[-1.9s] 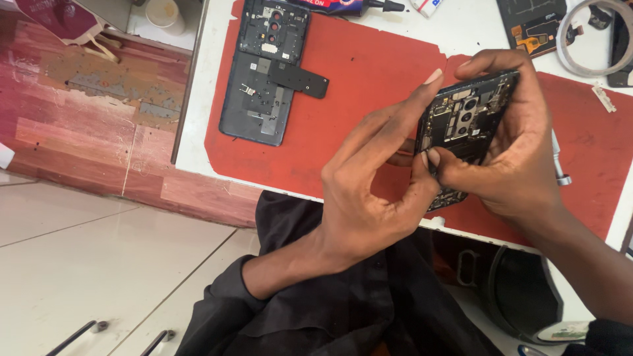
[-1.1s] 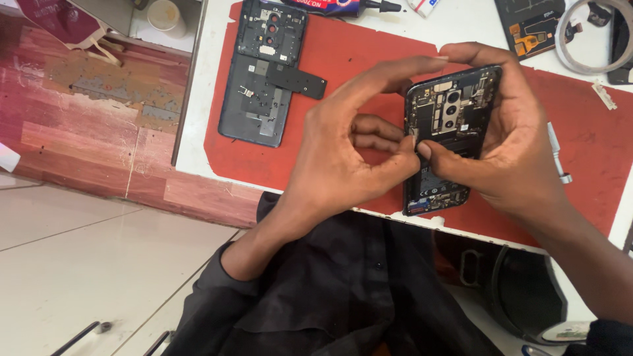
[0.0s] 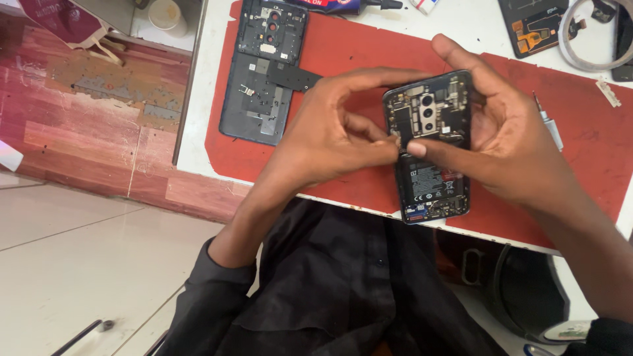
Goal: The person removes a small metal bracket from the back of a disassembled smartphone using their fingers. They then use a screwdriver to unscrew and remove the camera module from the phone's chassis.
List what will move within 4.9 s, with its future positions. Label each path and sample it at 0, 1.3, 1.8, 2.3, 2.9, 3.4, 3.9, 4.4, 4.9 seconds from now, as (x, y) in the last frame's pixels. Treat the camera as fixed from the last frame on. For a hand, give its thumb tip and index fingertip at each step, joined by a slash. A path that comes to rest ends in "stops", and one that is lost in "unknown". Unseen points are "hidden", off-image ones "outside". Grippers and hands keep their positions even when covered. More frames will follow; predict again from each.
opened smartphone with exposed circuit board: (430, 146) (414, 111) (414, 111) (414, 112) (421, 115) (427, 119) stops
left hand: (397, 148)/(415, 80) (386, 133)/(382, 49) (394, 134)/(383, 51) (392, 134)/(382, 52) (388, 138)/(388, 44) (395, 146)/(397, 47) stops
right hand: (416, 152)/(438, 42) (412, 181)/(425, 55) (409, 180)/(423, 57) (407, 180)/(423, 56) (403, 140)/(425, 65) (407, 147)/(433, 74) (405, 146)/(431, 74) stops

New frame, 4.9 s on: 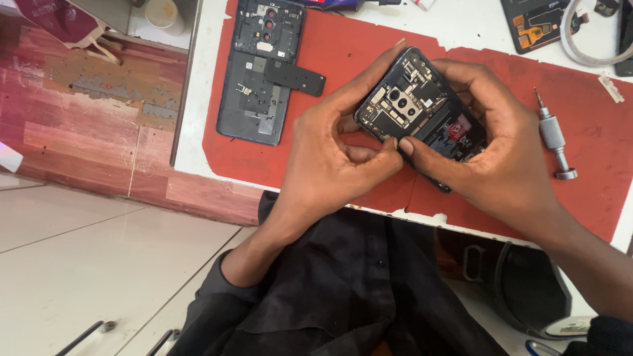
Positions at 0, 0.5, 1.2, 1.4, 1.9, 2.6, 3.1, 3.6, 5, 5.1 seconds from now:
opened smartphone with exposed circuit board: (425, 118) (424, 118) (417, 121) (417, 121) (417, 121) (414, 122) (413, 123) (413, 123) (421, 119) (421, 120)
left hand: (392, 144)/(393, 45) (395, 142)/(392, 43) (395, 140)/(395, 37) (393, 141)/(393, 38) (390, 142)/(393, 38) (390, 142)/(390, 49) (390, 145)/(390, 50) (393, 143)/(388, 42) (394, 181)/(391, 160) (391, 131)/(382, 103)
right hand: (403, 148)/(425, 72) (403, 145)/(422, 71) (401, 145)/(418, 70) (402, 145)/(420, 69) (402, 147)/(421, 69) (396, 149)/(414, 75) (397, 149)/(412, 75) (403, 146)/(416, 74) (398, 153)/(425, 59) (398, 155)/(425, 65)

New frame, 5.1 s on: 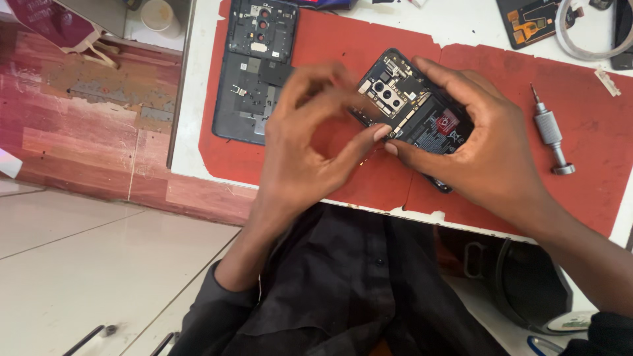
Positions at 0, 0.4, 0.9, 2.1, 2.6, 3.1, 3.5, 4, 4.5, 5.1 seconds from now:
left hand: (383, 129)/(374, 102) (380, 135)/(380, 65) (378, 130)/(362, 46) (385, 141)/(377, 56) (389, 139)/(373, 54) (386, 139)/(374, 61) (385, 139)/(376, 61) (387, 144)/(378, 68) (390, 139)/(376, 61) (388, 138)/(376, 64)
right hand: (392, 153)/(416, 63) (392, 151)/(415, 61) (392, 150)/(416, 60) (394, 141)/(415, 70) (397, 141)/(418, 71) (395, 142)/(416, 71) (395, 139)/(418, 70) (399, 142)/(424, 75) (400, 140)/(419, 71) (399, 140)/(417, 71)

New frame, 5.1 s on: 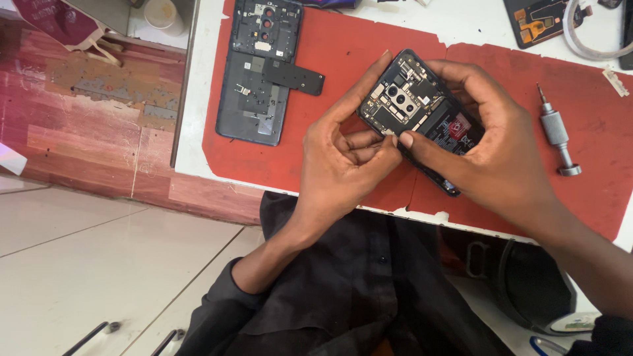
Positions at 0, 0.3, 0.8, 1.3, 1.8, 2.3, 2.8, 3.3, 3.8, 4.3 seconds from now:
left hand: (393, 139)/(382, 63) (394, 141)/(380, 64) (391, 141)/(382, 64) (390, 142)/(381, 64) (400, 140)/(385, 57) (388, 128)/(384, 80) (393, 122)/(392, 103) (384, 115)/(388, 108) (396, 117)/(395, 104) (401, 117)/(397, 103)
right hand: (404, 141)/(423, 71) (404, 142)/(423, 74) (402, 142)/(424, 72) (404, 143)/(422, 74) (427, 132)/(433, 70) (422, 142)/(434, 66) (412, 148)/(437, 61) (406, 147)/(430, 62) (406, 141)/(432, 67) (405, 136)/(432, 66)

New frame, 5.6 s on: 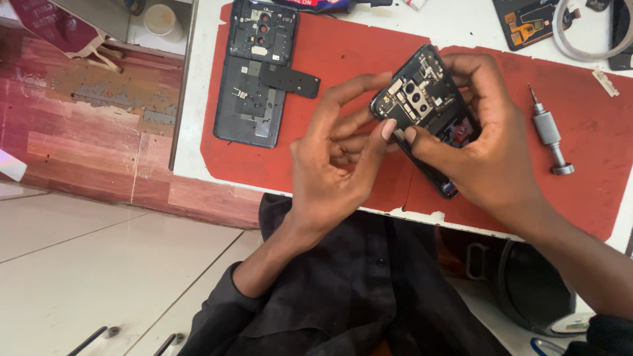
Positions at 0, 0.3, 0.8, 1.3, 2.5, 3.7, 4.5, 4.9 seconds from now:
opened smartphone with exposed circuit board: (431, 120) (431, 121) (428, 121) (427, 125) (452, 133) (455, 126) (429, 116) (430, 117)
left hand: (386, 127)/(375, 79) (381, 131)/(378, 79) (386, 131)/(374, 74) (388, 142)/(374, 90) (401, 155)/(404, 110) (394, 150)/(403, 112) (388, 117)/(378, 61) (389, 117)/(379, 61)
right hand: (407, 133)/(435, 70) (408, 135)/(439, 79) (402, 136)/(431, 70) (399, 139)/(433, 79) (413, 148)/(474, 83) (415, 143)/(469, 82) (424, 123)/(447, 51) (421, 121)/(442, 49)

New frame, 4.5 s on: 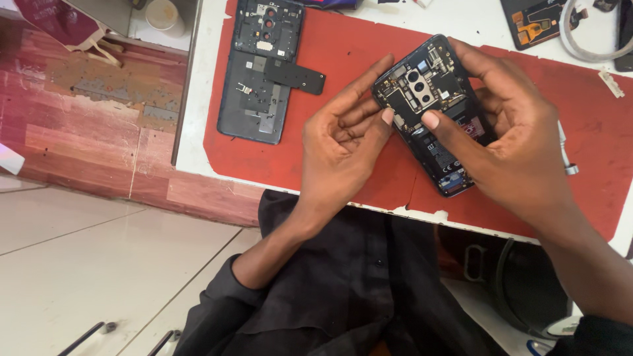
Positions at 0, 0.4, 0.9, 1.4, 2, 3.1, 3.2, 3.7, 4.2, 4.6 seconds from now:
opened smartphone with exposed circuit board: (435, 114) (436, 114) (438, 117) (437, 117) (438, 118) (437, 116) (437, 115) (432, 116) (415, 123) (400, 139)
left hand: (394, 114)/(384, 57) (394, 114)/(386, 57) (395, 113)/(391, 56) (391, 114)/(389, 56) (402, 118)/(392, 51) (404, 121)/(389, 47) (404, 121)/(388, 46) (405, 107)/(383, 46) (390, 106)/(370, 49) (378, 123)/(368, 74)
right hand: (429, 120)/(454, 48) (426, 118)/(450, 47) (426, 119)/(453, 45) (427, 118)/(453, 43) (430, 118)/(459, 44) (434, 120)/(458, 47) (433, 114)/(458, 40) (445, 110)/(455, 47) (471, 83)/(451, 56) (437, 61)/(430, 44)

